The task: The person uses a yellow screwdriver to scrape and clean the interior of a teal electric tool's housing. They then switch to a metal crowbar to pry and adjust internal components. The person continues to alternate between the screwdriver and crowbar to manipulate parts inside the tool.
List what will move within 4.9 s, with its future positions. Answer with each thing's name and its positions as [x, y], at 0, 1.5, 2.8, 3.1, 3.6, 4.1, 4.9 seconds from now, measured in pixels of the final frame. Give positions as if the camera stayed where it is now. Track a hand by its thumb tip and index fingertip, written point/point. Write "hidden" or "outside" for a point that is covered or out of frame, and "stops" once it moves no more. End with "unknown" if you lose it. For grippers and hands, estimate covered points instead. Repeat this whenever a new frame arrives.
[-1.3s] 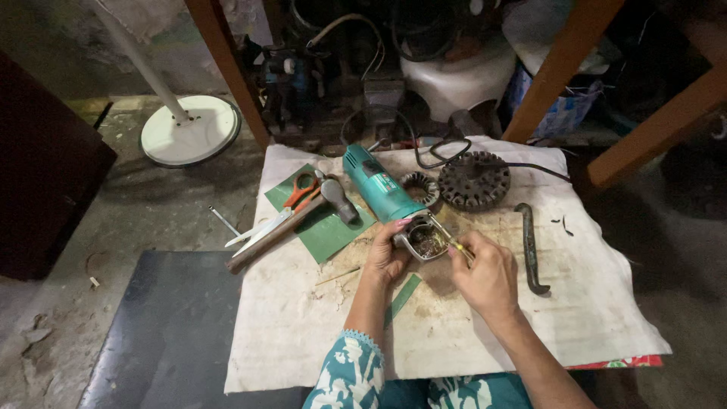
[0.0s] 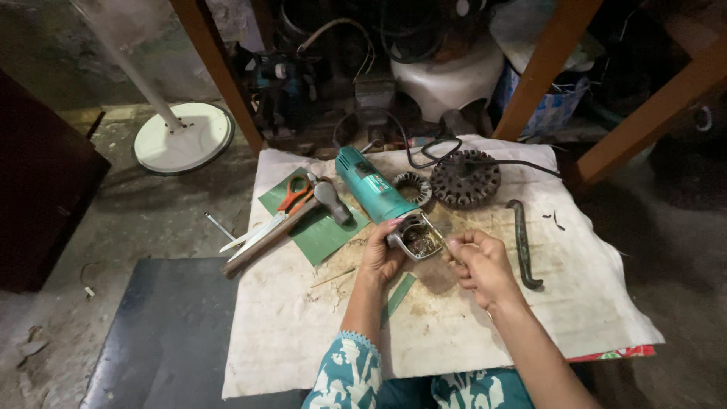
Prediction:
small translucent yellow screwdriver: [442, 240] [454, 242] [454, 235] [465, 243] [507, 238] [471, 237] [471, 237]
left hand: [395, 223]/[405, 215] [395, 224]/[405, 217] [388, 212]/[403, 209] [387, 213]/[401, 207] [388, 213]/[397, 205] [386, 214]/[395, 204] [385, 212]/[407, 209]
right hand: [452, 244]/[450, 241] [453, 236]/[454, 237] [448, 248]/[453, 242] [456, 240]/[452, 241] [501, 253]/[509, 243] [484, 261]/[480, 256] [417, 227]/[428, 214]

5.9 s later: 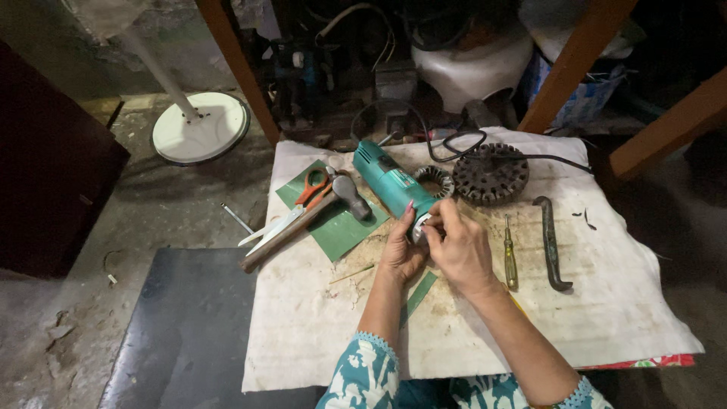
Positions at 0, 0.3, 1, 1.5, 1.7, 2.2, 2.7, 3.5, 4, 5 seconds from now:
small translucent yellow screwdriver: [510, 257] [510, 257] [510, 257] [523, 249] [526, 248] [545, 265] [495, 264] [477, 258] [474, 258] [469, 256]
right hand: [426, 227]/[434, 213] [424, 226]/[431, 213] [420, 225]/[427, 212] [452, 226]/[470, 206] [494, 250]/[524, 236] [512, 256]/[517, 249] [458, 270]/[463, 259] [452, 273]/[455, 264] stops

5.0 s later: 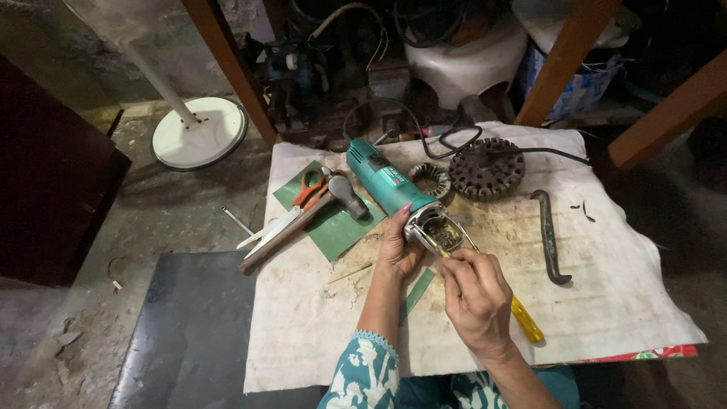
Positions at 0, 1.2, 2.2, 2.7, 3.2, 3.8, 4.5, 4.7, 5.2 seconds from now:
left hand: [407, 206]/[420, 201] [406, 205]/[421, 200] [408, 205]/[420, 200] [405, 205]/[417, 198] [398, 202]/[418, 197] [385, 202]/[416, 195] stops
right hand: [446, 269]/[447, 260] [451, 261]/[460, 248] [446, 258]/[457, 260] [447, 254]/[456, 258] [444, 260]/[458, 256] [446, 254]/[448, 264] [435, 261]/[444, 261] [441, 253]/[448, 258] [435, 262]/[450, 252]

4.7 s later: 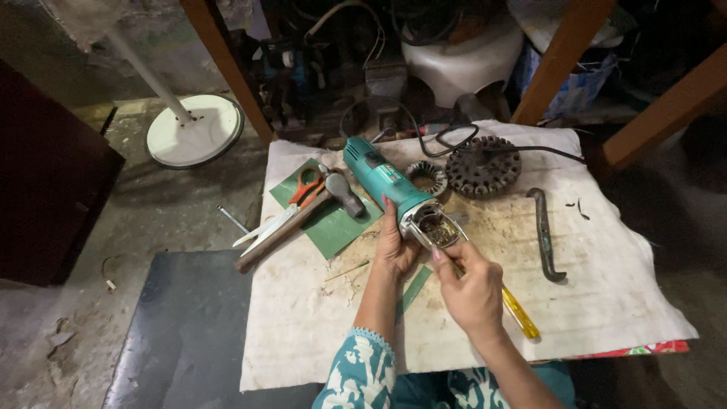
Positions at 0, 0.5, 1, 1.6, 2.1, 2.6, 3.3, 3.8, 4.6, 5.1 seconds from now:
left hand: [385, 199]/[412, 193] [384, 199]/[410, 192] [387, 199]/[413, 194] [386, 199]/[412, 194] [384, 206]/[410, 197] [385, 209]/[409, 197] [398, 200]/[415, 195] [399, 202]/[416, 197] [384, 209]/[413, 198] [385, 206]/[414, 199]
right hand: [438, 251]/[444, 256] [431, 259]/[446, 250] [438, 247]/[438, 252] [431, 260]/[439, 253] [435, 249]/[434, 252] [432, 267]/[436, 243] [437, 249]/[433, 249] [440, 254]/[447, 245] [435, 244]/[435, 246] [437, 255]/[439, 252]

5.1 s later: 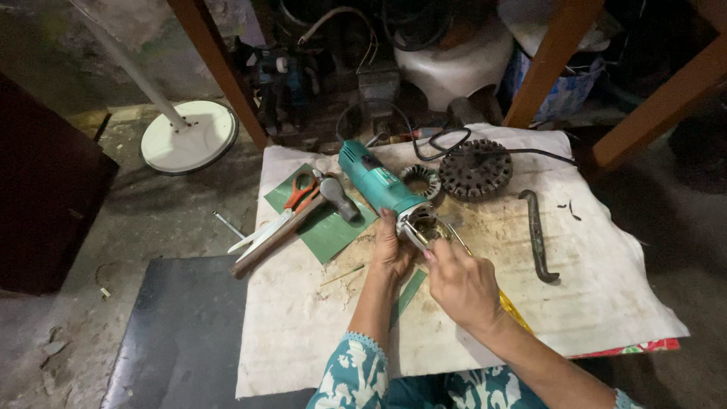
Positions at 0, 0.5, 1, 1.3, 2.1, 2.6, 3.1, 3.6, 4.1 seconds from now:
right hand: [432, 256]/[434, 254] [423, 252]/[437, 250] [444, 269]/[435, 241] [450, 273]/[438, 239] [425, 252]/[429, 250] [428, 258]/[432, 251] [428, 246]/[436, 247] [425, 248]/[436, 242] [442, 264]/[432, 236]

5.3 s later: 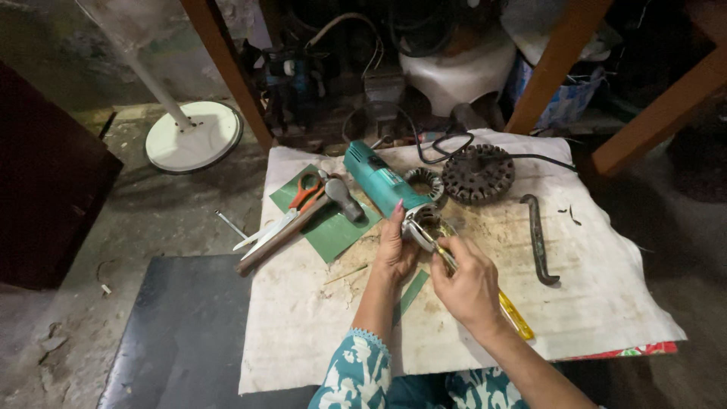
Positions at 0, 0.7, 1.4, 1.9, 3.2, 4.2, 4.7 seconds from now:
small translucent yellow screwdriver: [440, 250] [422, 238] [438, 245] [460, 243] [456, 245] [451, 232] [451, 243]
left hand: [398, 203]/[414, 201] [395, 205]/[409, 200] [388, 202]/[416, 201] [373, 205]/[409, 205] [377, 205]/[412, 203] [382, 204]/[411, 204] [388, 204]/[416, 205]
right hand: [436, 254]/[441, 241] [430, 249]/[440, 249] [454, 261]/[451, 255] [458, 248]/[462, 236] [451, 246]/[455, 240] [467, 235]/[461, 235] [455, 251]/[456, 242]

